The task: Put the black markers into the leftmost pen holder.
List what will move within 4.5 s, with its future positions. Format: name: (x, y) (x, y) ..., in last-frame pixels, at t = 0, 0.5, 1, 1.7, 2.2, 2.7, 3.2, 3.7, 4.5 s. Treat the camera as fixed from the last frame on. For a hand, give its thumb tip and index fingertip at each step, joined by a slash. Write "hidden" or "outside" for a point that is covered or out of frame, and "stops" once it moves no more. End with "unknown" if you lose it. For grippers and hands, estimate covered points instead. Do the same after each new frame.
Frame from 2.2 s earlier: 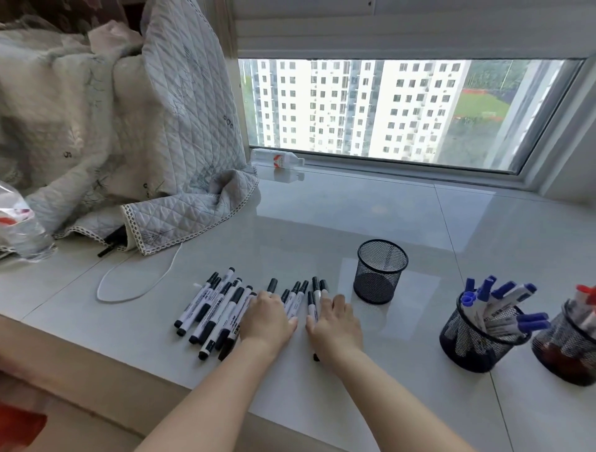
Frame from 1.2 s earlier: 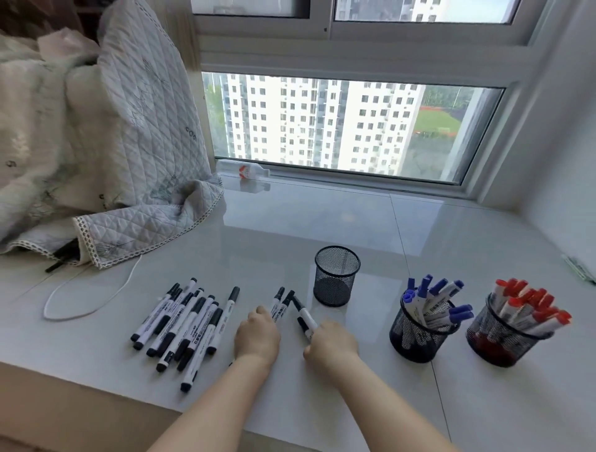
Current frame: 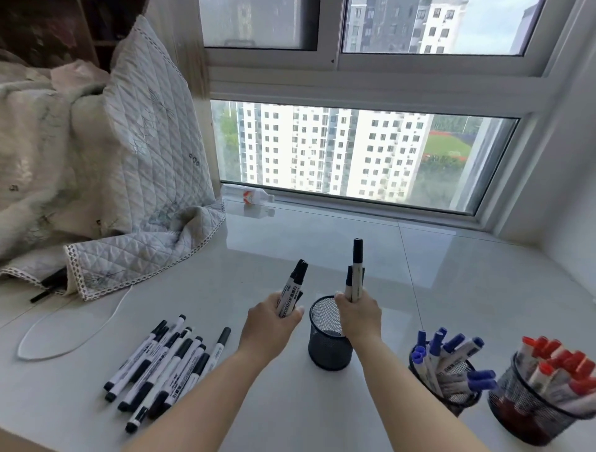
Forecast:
bunch of black markers: (290, 294) (284, 284) (299, 331) (309, 354) (317, 363) (318, 359) stops
bunch of black markers: (356, 281) (343, 339) (348, 344) (347, 358) (349, 365) (349, 370) (350, 376) stops
bunch of black markers: (170, 382) (170, 382) (170, 382) (170, 382) (170, 382) (170, 382) (170, 382) (174, 366) (199, 369)
bunch of black markers: (205, 368) (205, 368) (205, 368) (205, 368) (205, 368) (205, 368) (205, 368) (202, 385) (244, 362)
left hand: (300, 303)/(289, 313) (304, 279)/(302, 298) (315, 321)/(319, 338) (307, 315)/(304, 322) (316, 327)/(320, 324) (276, 350)/(276, 338) (160, 373)/(163, 363) (188, 363)/(174, 353) (191, 376)/(186, 367)
right hand: (337, 293)/(342, 303) (328, 333)/(333, 342) (330, 339)/(334, 350) (341, 341)/(347, 343) (340, 337)/(346, 336) (296, 370)/(295, 348) (201, 390)/(202, 369) (191, 374)/(200, 362) (246, 377)/(252, 362)

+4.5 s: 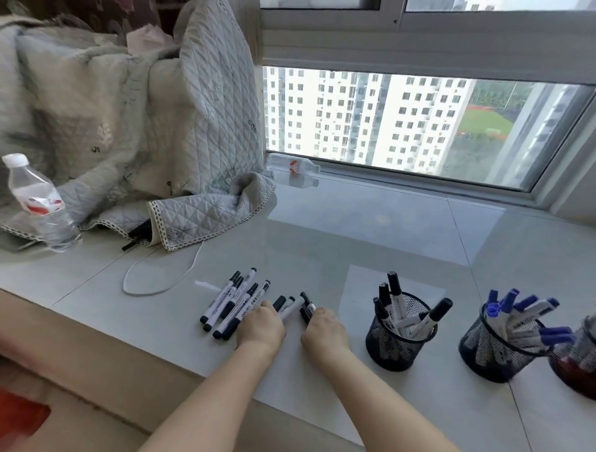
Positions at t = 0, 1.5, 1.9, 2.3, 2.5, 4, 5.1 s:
bunch of black markers: (279, 311) (409, 272) (419, 291) (413, 290) (409, 297) (439, 321) hidden
bunch of black markers: (308, 312) (452, 279) (442, 295) (429, 307) (430, 308) (430, 315) hidden
left hand: (269, 319)/(262, 311) (402, 264)/(399, 276) (411, 283)/(412, 291) (405, 280)/(399, 293) (407, 293)/(403, 294) (418, 309)/(418, 290) (220, 284)/(213, 282)
right hand: (317, 323)/(319, 312) (428, 269)/(419, 272) (423, 288)/(434, 280) (419, 291)/(413, 288) (427, 291)/(416, 295) (438, 293)/(425, 280) (250, 296)/(259, 300)

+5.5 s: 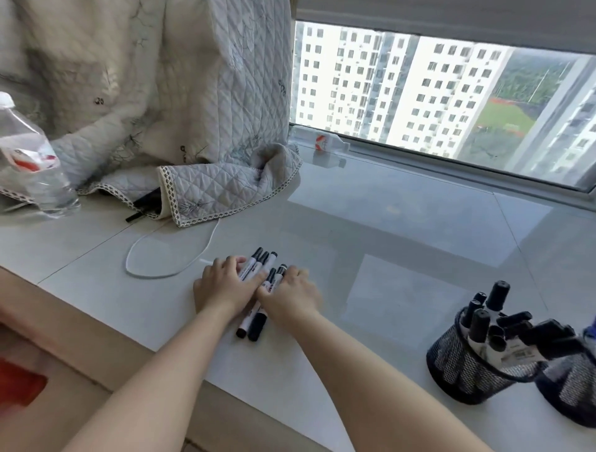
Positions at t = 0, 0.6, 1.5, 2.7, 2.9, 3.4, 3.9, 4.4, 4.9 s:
bunch of black markers: (248, 271) (252, 268) (487, 305) (480, 294) (474, 287) (487, 292) (468, 300) (493, 296) (513, 316)
bunch of black markers: (262, 304) (298, 302) outside (585, 319) outside (570, 341) hidden hidden hidden
left hand: (264, 268)/(243, 259) (246, 275)/(232, 272) (487, 301)/(474, 332) (475, 278)/(480, 299) (472, 273)/(476, 294) (482, 274)/(490, 295) (451, 277)/(480, 283) (495, 283)/(482, 273) (511, 310)/(518, 317)
right hand: (261, 280)/(287, 276) (295, 307)/(302, 297) (578, 280)/(593, 348) (532, 275)/(522, 292) (537, 270)/(534, 287) (534, 275)/(518, 261) (519, 296)/(489, 288) (529, 302)/(503, 308) (557, 315)/(532, 323)

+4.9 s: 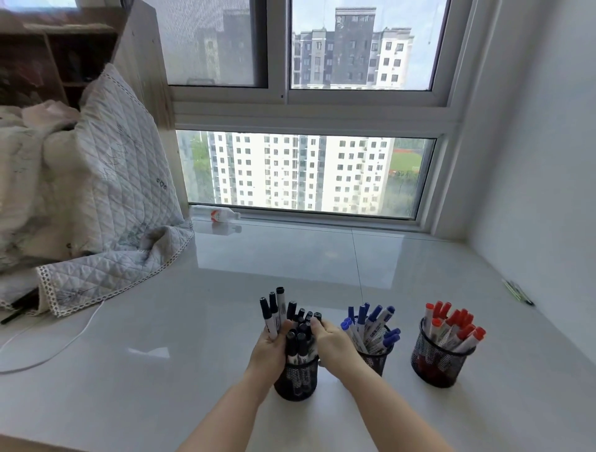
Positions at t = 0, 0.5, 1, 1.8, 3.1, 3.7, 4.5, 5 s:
bunch of black markers: (277, 322) (290, 330) hidden hidden hidden hidden hidden hidden
black-capped white marker: hidden hidden hidden (281, 338) (303, 343) (260, 278) (241, 298) (252, 305)
black-capped white marker: hidden hidden hidden (302, 338) (320, 348) (343, 270) (358, 319) (342, 344)
left hand: (290, 318)/(301, 322) (294, 296)/(304, 295) (283, 333)/(295, 310) (284, 331)/(287, 317) (312, 335)/(310, 326) (219, 269)/(224, 274) (252, 305)/(262, 308) (269, 314)/(250, 290)
right hand: (312, 314)/(302, 323) (313, 325)/(303, 313) (314, 333)/(306, 307) (289, 316)/(287, 318) (311, 354)/(306, 346) (375, 273)/(369, 275) (344, 323)/(338, 329) (334, 337)/(352, 294)

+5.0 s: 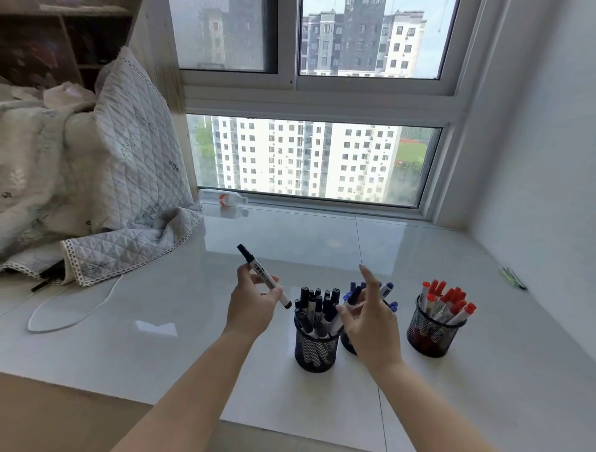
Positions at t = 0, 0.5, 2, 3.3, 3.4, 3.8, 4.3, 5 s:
black-capped white marker: (345, 312) (332, 322) hidden hidden hidden hidden hidden hidden
black-capped white marker: hidden hidden hidden (295, 298) (289, 277) (266, 236) (233, 250) (247, 272)
black-capped white marker: hidden hidden hidden (329, 304) (335, 294) (347, 248) (366, 272) (336, 307)
left hand: (279, 284)/(263, 263) (271, 270)/(241, 232) (289, 306)/(288, 317) (298, 270)/(295, 266) (290, 253)/(282, 251) (233, 230)/(235, 243) (263, 260)/(258, 257) (263, 277)/(256, 272)
right hand: (338, 306)/(355, 268) (331, 316)/(328, 292) (329, 303)/(336, 301) (328, 274)/(334, 278) (338, 258)/(344, 264) (378, 248)/(379, 255) (338, 288)/(344, 281) (332, 303)/(339, 273)

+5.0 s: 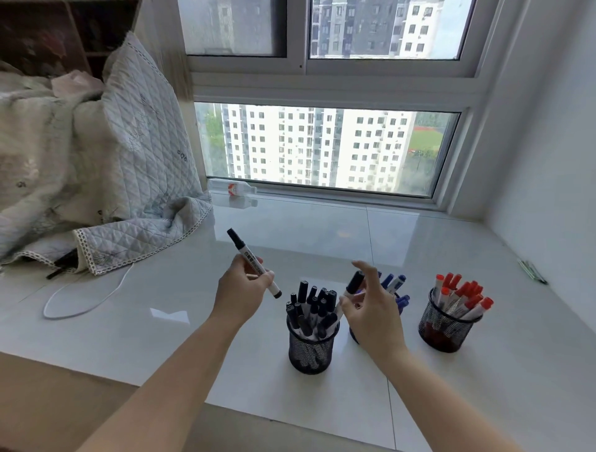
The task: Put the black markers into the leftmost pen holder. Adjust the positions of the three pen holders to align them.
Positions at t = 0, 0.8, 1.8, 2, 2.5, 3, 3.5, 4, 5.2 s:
black-capped white marker: (254, 263) (262, 270) (295, 322) hidden hidden hidden hidden hidden hidden
black-capped white marker: (346, 300) (322, 313) hidden hidden hidden hidden hidden hidden hidden
mesh pen holder for black markers: (312, 343) (312, 343) (312, 343) (312, 343) (312, 343) (307, 335) (292, 313) (286, 304) (296, 310)
mesh pen holder with blue markers: (372, 322) (372, 322) (372, 322) (372, 322) (372, 322) (373, 321) (369, 321) (369, 347) (371, 377)
left hand: (270, 268)/(263, 263) (265, 258)/(245, 235) (300, 318)/(286, 302) (304, 325)/(294, 311) (322, 352)/(288, 301) (327, 344)/(296, 317) (308, 321)/(280, 298) (299, 308)/(272, 286) (355, 347)/(343, 338)
right hand: (341, 296)/(349, 266) (291, 318)/(318, 289) (315, 312)/(316, 300) (313, 322)/(328, 289) (338, 316)/(345, 294) (358, 320)/(395, 304) (350, 325)/(378, 309) (348, 352)/(378, 336) (392, 362)/(412, 345)

